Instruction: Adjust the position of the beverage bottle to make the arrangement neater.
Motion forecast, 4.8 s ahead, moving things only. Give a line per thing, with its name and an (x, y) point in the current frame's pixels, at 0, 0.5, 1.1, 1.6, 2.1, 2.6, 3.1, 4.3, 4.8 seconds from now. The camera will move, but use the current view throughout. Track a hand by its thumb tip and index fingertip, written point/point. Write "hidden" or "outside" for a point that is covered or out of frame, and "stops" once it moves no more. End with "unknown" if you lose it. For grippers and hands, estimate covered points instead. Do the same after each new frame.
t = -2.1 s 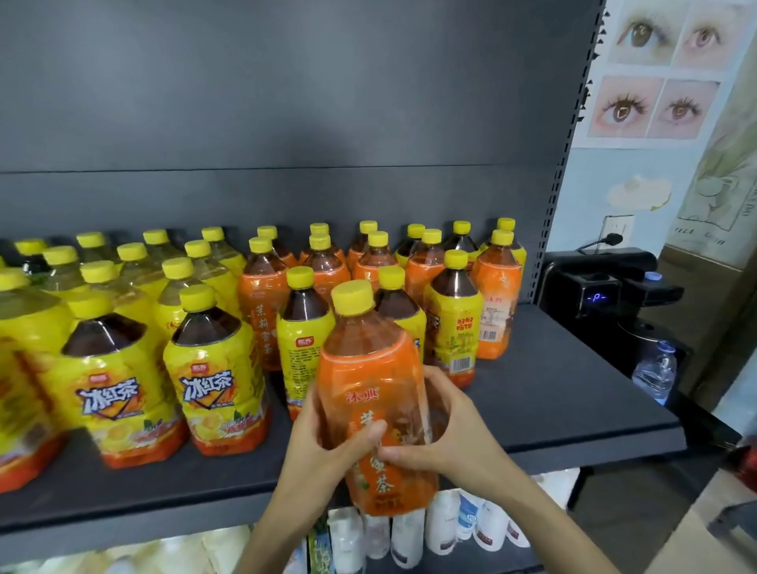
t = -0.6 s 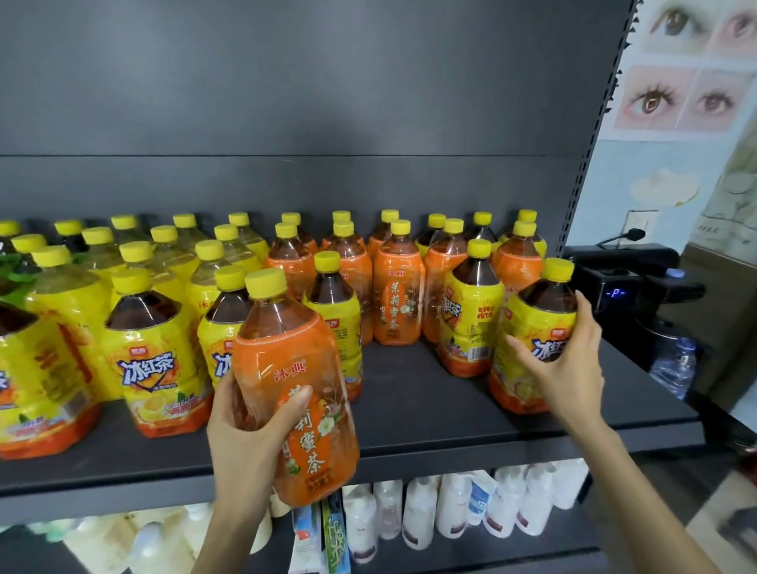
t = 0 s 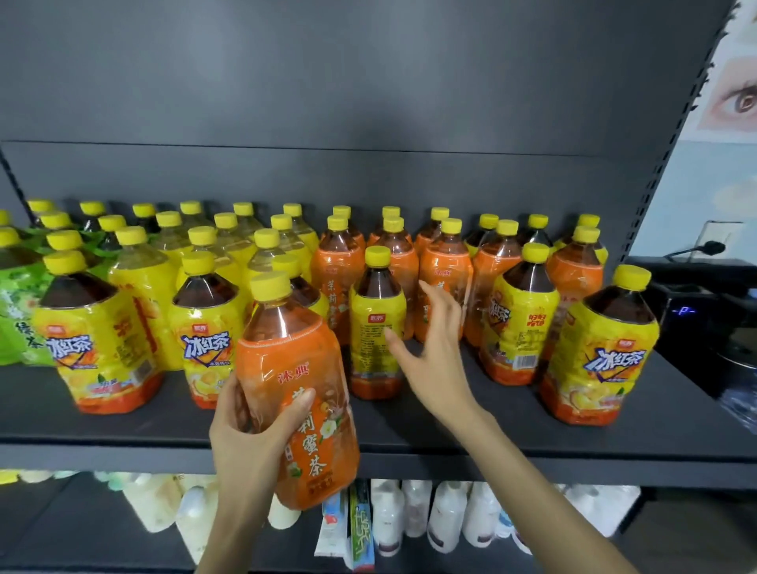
orange jasmine honey tea bottle: (296, 394) (288, 405) (358, 366) (379, 357) (401, 355) (369, 307) (334, 297) (326, 265) (326, 265)
yellow-label iced black tea bottle: (377, 324) (391, 334) (554, 365) (578, 348) stops
yellow-label iced black tea bottle: (520, 316) (520, 316) (520, 316) (520, 316) (520, 316) (520, 316) (520, 316) (506, 317) (494, 315)
left hand: (325, 398)/(271, 355) (310, 411)/(258, 362) (369, 374)/(326, 327) (392, 365)/(356, 324) (415, 367)/(391, 319) (330, 315)/(273, 260) (332, 317)/(274, 260) (332, 319)/(279, 263) (333, 320)/(280, 264)
right hand: (385, 331)/(418, 282) (363, 331)/(403, 278) (523, 354)/(584, 306) (481, 342)/(515, 288) (393, 400)/(421, 326) (359, 339)/(394, 284) (328, 327)/(360, 282) (489, 290)/(537, 234) (475, 295)/(512, 236)

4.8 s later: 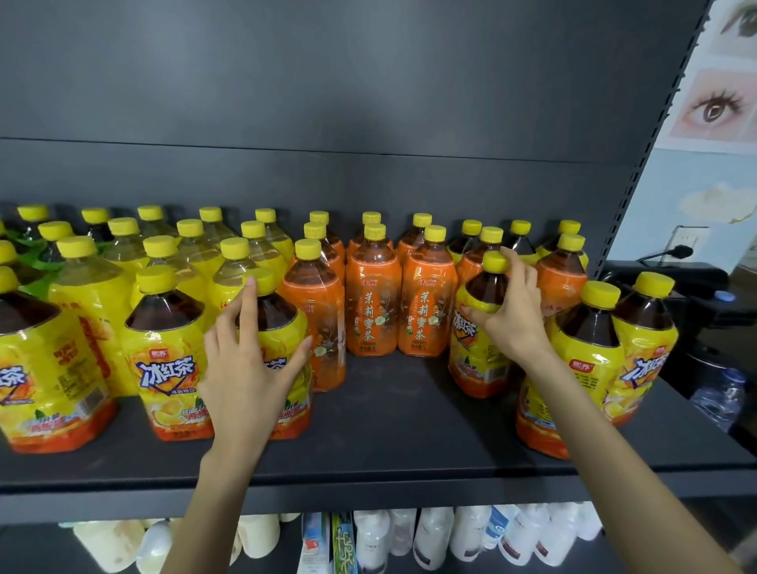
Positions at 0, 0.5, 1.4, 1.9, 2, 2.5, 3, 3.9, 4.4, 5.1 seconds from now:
yellow-label iced black tea bottle: (483, 328) (462, 327) (361, 366) (342, 370) (343, 369) (342, 369) (342, 368) (345, 366) (344, 366) (375, 364)
orange jasmine honey tea bottle: (477, 263) (477, 263) (477, 263) (477, 263) (477, 263) (483, 291) (487, 294) (404, 322) (381, 315) (388, 280)
left hand: (312, 338)/(252, 278) (313, 340)/(252, 279) (302, 342)/(237, 278) (358, 298)/(325, 244) (359, 307)/(340, 261) (355, 306)/(344, 268) (355, 305)/(344, 267) (356, 303)/(345, 268) (355, 302)/(345, 269) (390, 300)/(378, 266)
right hand: (462, 306)/(499, 245) (444, 318)/(467, 256) (370, 365)/(374, 312) (376, 340)/(367, 304) (422, 294)/(419, 273) (479, 253)/(512, 241) (477, 263)/(510, 253) (391, 336)/(425, 287) (369, 325)/(404, 283) (493, 289)/(517, 262)

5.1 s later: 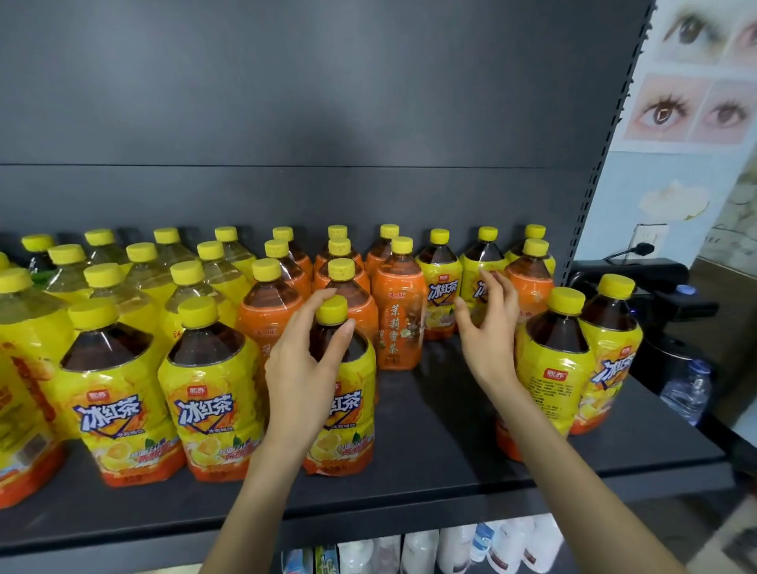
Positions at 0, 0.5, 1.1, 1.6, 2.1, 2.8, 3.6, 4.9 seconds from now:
yellow-label iced black tea bottle: (549, 372) (549, 372) (549, 372) (549, 372) (549, 372) (549, 372) (549, 372) (490, 313)
yellow-label iced black tea bottle: (338, 388) (341, 386) (339, 385) (341, 384) (343, 385) (343, 386) (343, 387) (457, 372)
orange jasmine honey tea bottle: (528, 284) (508, 294) (494, 302) (462, 317) (428, 333) (411, 331) (402, 290) (402, 290)
left hand: (350, 320)/(336, 285) (351, 323)/(339, 286) (351, 324)/(338, 287) (353, 320)/(338, 285) (351, 320)/(337, 286) (353, 319)/(336, 286) (379, 388)/(315, 322) (488, 376)/(431, 310)

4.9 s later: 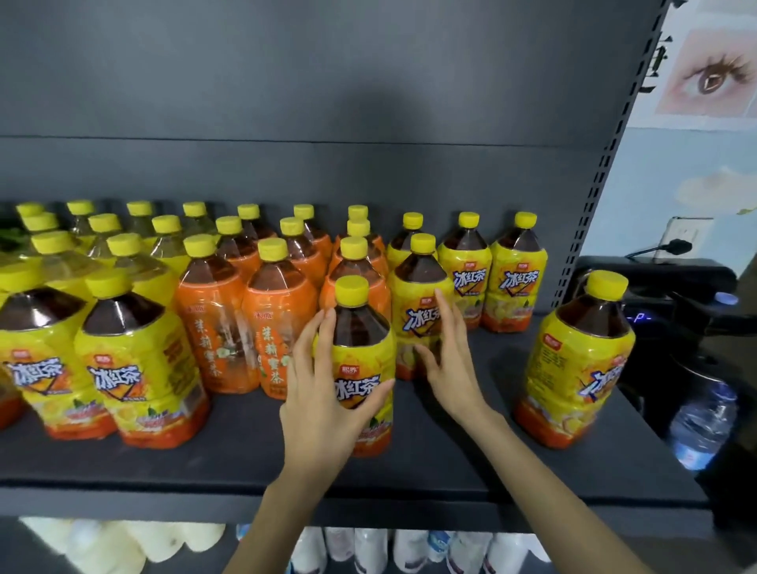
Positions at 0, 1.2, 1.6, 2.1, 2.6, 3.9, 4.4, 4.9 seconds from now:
yellow-label iced black tea bottle: (577, 361) (577, 361) (573, 361) (527, 347) (483, 304) (479, 283) stops
yellow-label iced black tea bottle: (357, 369) (364, 370) (365, 370) (366, 369) (367, 369) (361, 374) (359, 375) (375, 379)
left hand: (398, 376)/(335, 300) (404, 377)/(345, 305) (405, 379)/(346, 306) (405, 378)/(346, 305) (406, 378)/(346, 305) (283, 389)/(243, 354) (193, 385)/(92, 367) (198, 388)/(106, 370)
right hand: (417, 340)/(437, 286) (522, 398)/(520, 367) (564, 379)/(630, 340) (509, 378)/(581, 320) (460, 333)/(524, 288) (347, 393)/(404, 313) (345, 403)/(400, 320) (360, 406)/(413, 323)

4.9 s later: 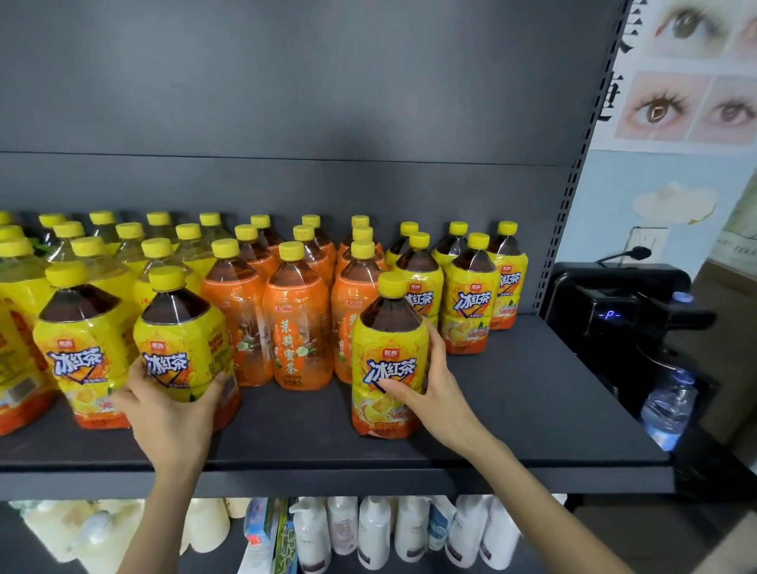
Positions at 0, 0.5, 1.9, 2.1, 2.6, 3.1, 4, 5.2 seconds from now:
yellow-label iced black tea bottle: (389, 357) (471, 356) (524, 294) (522, 257) stops
yellow-label iced black tea bottle: (184, 350) (318, 361) (428, 316) stops
yellow-label iced black tea bottle: (88, 349) (88, 349) (88, 349) (88, 349) (88, 349) (88, 349) (51, 377) (489, 392)
yellow-label iced black tea bottle: (14, 373) (14, 373) (14, 373) (14, 373) (14, 373) (14, 373) outside (336, 361)
left hand: (226, 375)/(144, 359) (351, 403)/(280, 350) (420, 385)/(407, 331) (363, 391)/(346, 357) outside outside outside (357, 399)/(287, 320)
right hand: (378, 379)/(419, 311) (470, 380)/(491, 319) (512, 330)/(531, 298) (483, 366)/(497, 334) (291, 436)/(319, 411) (46, 387)/(92, 317) (31, 395)/(53, 326) (460, 402)/(553, 332)

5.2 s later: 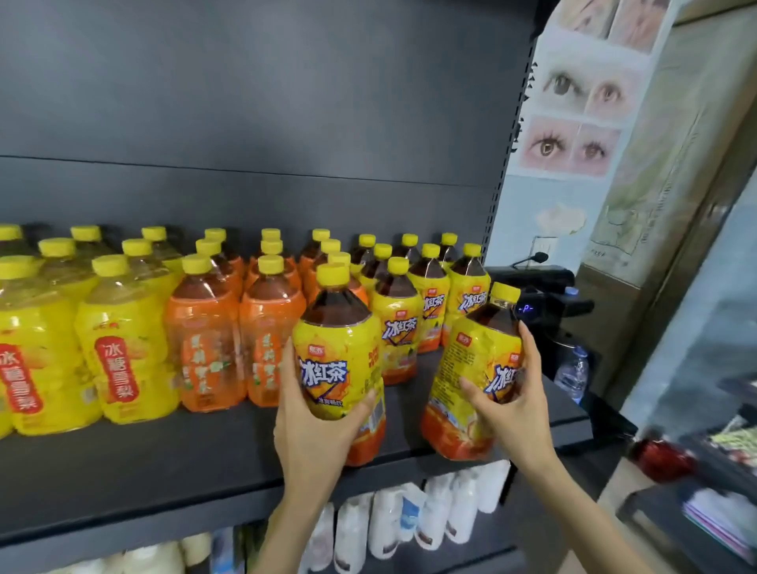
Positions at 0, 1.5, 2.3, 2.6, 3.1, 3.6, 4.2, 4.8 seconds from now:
yellow-label iced black tea bottle: (478, 375) (495, 315) (472, 320) (476, 318) (489, 310) stops
yellow-label iced black tea bottle: (339, 367) (445, 321) stops
left hand: (378, 396)/(295, 332) (467, 361)/(448, 317) (452, 329)/(410, 302) (456, 329)/(400, 306) (444, 326)/(383, 316) (354, 340)/(281, 341) (306, 338)/(256, 319) (169, 395)/(125, 356)
right hand: (461, 386)/(518, 322) (500, 331)/(522, 289) (486, 282)/(463, 291) (505, 279)/(475, 286) (499, 303)/(501, 288) (431, 344)/(440, 302) (335, 336)/(366, 293) (207, 366)/(233, 314)

